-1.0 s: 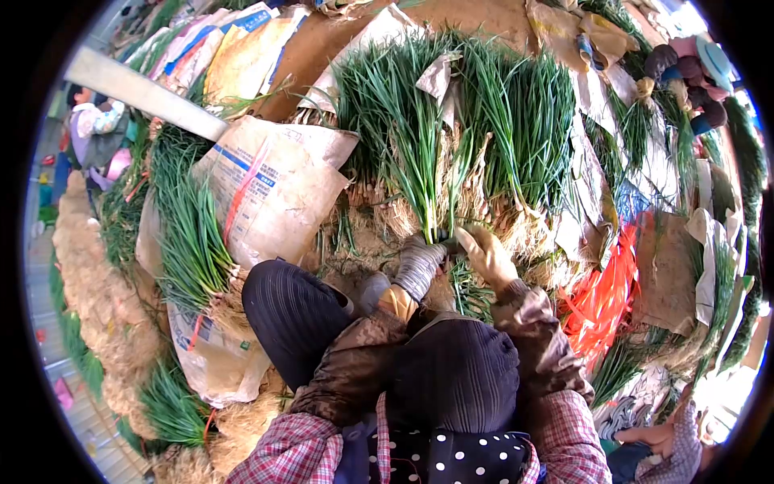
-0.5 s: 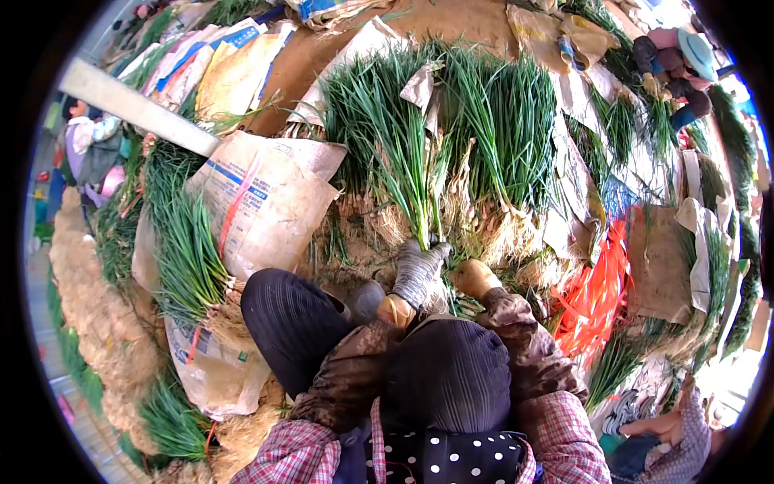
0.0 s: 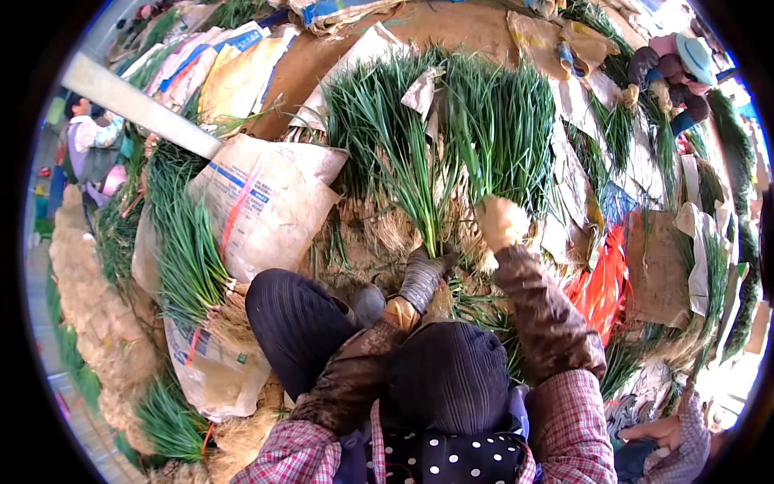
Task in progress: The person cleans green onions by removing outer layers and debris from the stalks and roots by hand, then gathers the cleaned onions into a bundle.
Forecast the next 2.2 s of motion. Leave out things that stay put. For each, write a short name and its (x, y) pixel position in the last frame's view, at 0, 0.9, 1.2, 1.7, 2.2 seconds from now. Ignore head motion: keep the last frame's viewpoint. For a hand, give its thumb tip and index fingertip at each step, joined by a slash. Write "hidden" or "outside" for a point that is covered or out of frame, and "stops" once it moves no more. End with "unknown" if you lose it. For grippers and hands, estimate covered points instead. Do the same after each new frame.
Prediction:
bunch of green onions: (423, 203) (420, 216) (420, 214) (415, 216) (417, 221)
single green onion: (478, 175) (462, 210) (462, 205) (460, 210) (454, 214)
left hand: (455, 255)/(449, 254) (443, 255)/(441, 252) (445, 255)/(432, 255) (443, 258)/(439, 256) (442, 260)/(440, 256)
right hand: (479, 205)/(486, 214) (483, 321)/(493, 322) (451, 237)/(454, 237) (467, 238)/(462, 241) (474, 244)/(467, 242)

